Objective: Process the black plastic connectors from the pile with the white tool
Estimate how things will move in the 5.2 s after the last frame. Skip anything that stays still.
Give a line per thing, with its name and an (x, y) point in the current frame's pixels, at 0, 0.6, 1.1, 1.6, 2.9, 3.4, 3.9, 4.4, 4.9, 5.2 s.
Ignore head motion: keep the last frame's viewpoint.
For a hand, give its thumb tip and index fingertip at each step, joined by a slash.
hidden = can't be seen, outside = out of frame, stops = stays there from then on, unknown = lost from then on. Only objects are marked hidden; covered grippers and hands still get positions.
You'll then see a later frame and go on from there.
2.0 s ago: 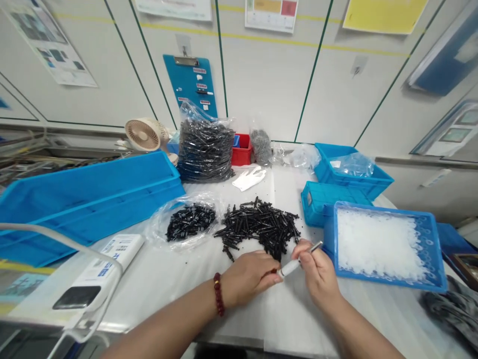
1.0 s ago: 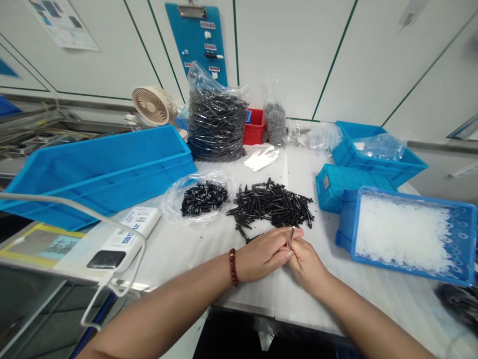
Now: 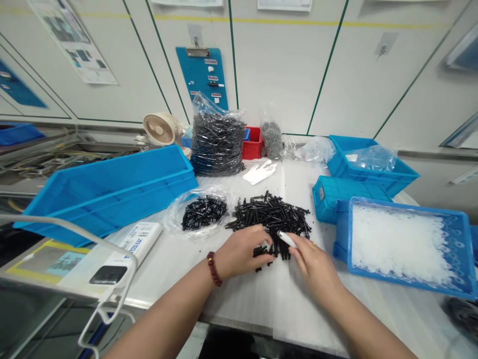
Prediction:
white-handled metal tool: (289, 240) (300, 247) (291, 254) (290, 256) (295, 246) (292, 245) (293, 250) (286, 258) stops
handful of black plastic connectors: (261, 250) (265, 238) (272, 250) (272, 251) (256, 234) (256, 240) (261, 237) (268, 253) stops
left hand: (272, 258)/(272, 247) (267, 234)/(275, 232) (276, 250)/(276, 252) (278, 254)/(281, 251) (259, 239)/(264, 236) (255, 243)/(254, 243) (269, 239)/(272, 240) (276, 256)/(275, 255) (276, 254)/(278, 253) (277, 253)/(278, 255)
right hand: (292, 247)/(283, 235) (295, 245)/(303, 259) (289, 255)/(294, 262) (285, 257)/(293, 264) (292, 248)/(297, 256) (293, 248)/(292, 252) (293, 251)/(296, 260) (287, 261)/(290, 266) stops

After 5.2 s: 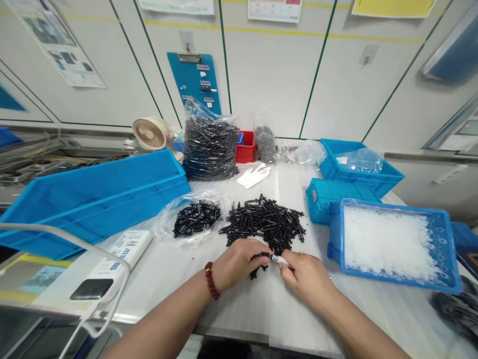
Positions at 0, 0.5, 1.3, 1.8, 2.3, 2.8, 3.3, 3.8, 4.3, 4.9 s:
white-handled metal tool: (282, 260) (285, 262) (289, 249) (285, 248) (284, 257) (281, 261) (280, 259) (281, 259) (284, 262) (290, 252)
handful of black plastic connectors: (261, 256) (263, 257) (251, 251) (254, 244) (258, 249) (261, 255) (259, 253) (259, 253) (261, 256) (229, 227)
left hand: (272, 258)/(273, 259) (272, 260)/(273, 260) (256, 248)/(250, 255) (262, 247)/(260, 254) (267, 250)/(269, 252) (272, 259)/(273, 261) (266, 255)/(272, 256) (268, 254)/(271, 256) (269, 260)/(274, 261) (248, 220)/(242, 230)
right hand: (284, 263)/(286, 269) (277, 262)/(289, 270) (289, 252)/(287, 249) (287, 252)/(286, 256) (287, 259)/(289, 266) (281, 263)/(285, 270) (284, 262)/(283, 267) (284, 261)/(285, 268) (279, 261)/(290, 270) (286, 252)/(290, 259)

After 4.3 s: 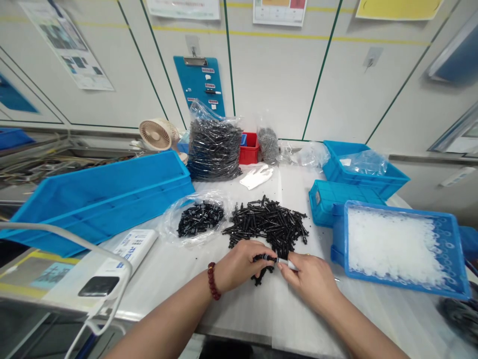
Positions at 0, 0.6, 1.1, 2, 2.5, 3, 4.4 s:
white-handled metal tool: (287, 263) (293, 254) (290, 251) (285, 260) (286, 265) (284, 260) (293, 253)
handful of black plastic connectors: (264, 257) (233, 227) (255, 238) (259, 250) (266, 260) (262, 253) (235, 227)
left hand: (273, 261)/(277, 262) (252, 221)/(246, 231) (254, 237)/(256, 239) (270, 254)/(273, 254) (276, 263)/(280, 259) (271, 255)/(275, 255) (257, 229)/(246, 233)
right hand: (282, 263)/(292, 272) (289, 254)/(293, 261) (292, 254)/(290, 258) (289, 263)/(290, 270) (282, 264)/(291, 275) (288, 264)/(288, 271) (290, 254)/(292, 260)

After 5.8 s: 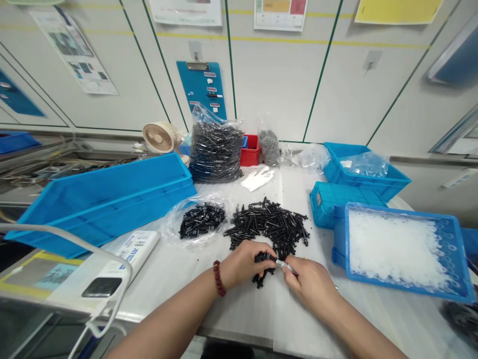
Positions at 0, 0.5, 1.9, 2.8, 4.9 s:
white-handled metal tool: (285, 265) (283, 262) (288, 252) (287, 253) hidden
handful of black plastic connectors: (264, 257) (262, 254) (239, 230) (260, 252) hidden
left hand: (276, 264)/(276, 262) (272, 257)/(275, 258) (259, 229)/(250, 235) (261, 252)/(266, 252) unknown
right hand: (286, 267)/(289, 276) (288, 267)/(283, 271) (290, 256)/(284, 249) (292, 258)/(286, 259) unknown

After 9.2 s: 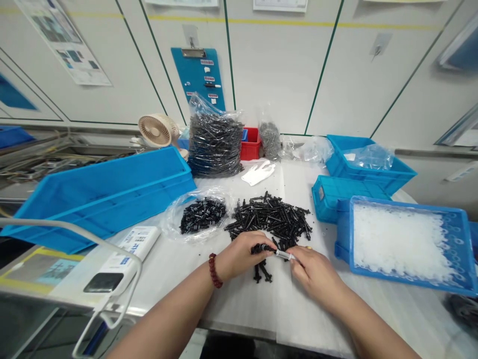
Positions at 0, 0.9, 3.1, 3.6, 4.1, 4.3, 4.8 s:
white-handled metal tool: (287, 256) (292, 261) hidden hidden hidden (295, 238) (297, 234)
right hand: (294, 260)/(285, 260) (286, 260)/(299, 271) unknown

